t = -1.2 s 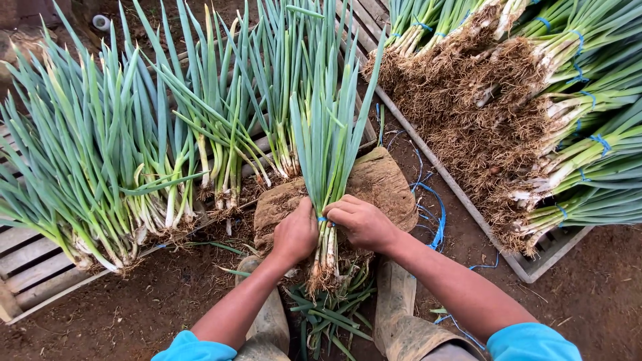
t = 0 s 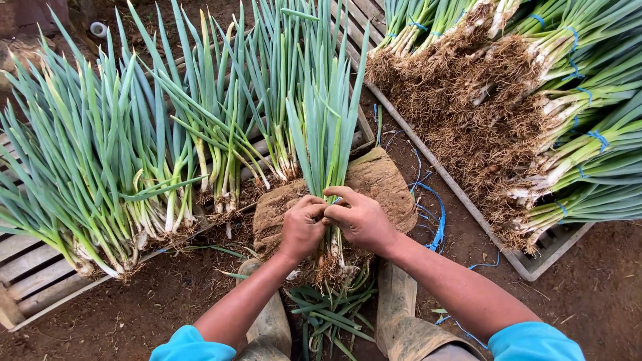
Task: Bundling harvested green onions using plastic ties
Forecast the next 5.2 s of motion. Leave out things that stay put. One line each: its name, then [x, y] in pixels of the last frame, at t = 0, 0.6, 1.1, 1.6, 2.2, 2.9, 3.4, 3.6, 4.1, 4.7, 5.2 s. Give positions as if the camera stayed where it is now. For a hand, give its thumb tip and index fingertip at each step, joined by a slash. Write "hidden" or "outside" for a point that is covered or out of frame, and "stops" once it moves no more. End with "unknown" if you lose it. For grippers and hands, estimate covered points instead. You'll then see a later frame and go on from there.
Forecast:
bunch of green onions: [326, 168] [325, 168] [327, 170] [324, 169] [325, 170] [324, 171] [323, 171] [321, 170] [317, 167] [312, 173] [310, 175]
blue plastic tie: hidden hidden hidden hidden hidden [327, 211] [324, 210] [321, 210] [319, 210] [312, 211] [307, 213]
left hand: [331, 218]/[333, 211] [327, 214]/[326, 214] [329, 216]/[323, 215] [328, 222]/[323, 221] [335, 219]/[329, 227] [316, 210]/[312, 213] [316, 209]/[312, 212] [313, 211]/[307, 218] [312, 208]/[306, 212] [311, 213]/[314, 214] [299, 211]/[300, 212]
right hand: [327, 217]/[326, 216] [334, 209]/[331, 205] [337, 212]/[336, 211] [334, 226]/[334, 224] [335, 210]/[334, 208] [339, 213]/[339, 213] [333, 218]/[335, 217] [329, 218]/[331, 218] [324, 217]/[325, 215] [315, 223]/[318, 221] [313, 222]/[315, 219]

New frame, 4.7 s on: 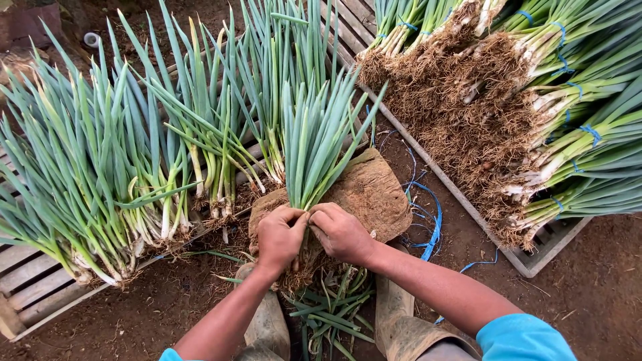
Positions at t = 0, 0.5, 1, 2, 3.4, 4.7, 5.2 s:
blue plastic tie: [308, 213] [302, 215] [298, 218] hidden hidden hidden [292, 208]
left hand: [307, 215]/[309, 216] [295, 214]/[295, 215] [290, 219]/[288, 222] [302, 221]/[303, 220] [293, 211]/[297, 214] [299, 214]/[300, 213] [295, 212]/[294, 214]
right hand: [311, 225]/[314, 223] [308, 224]/[310, 221] [307, 223]/[309, 221] [301, 214]/[306, 211] [306, 210]/[302, 210] [296, 213]/[299, 212] [303, 213]/[301, 213]

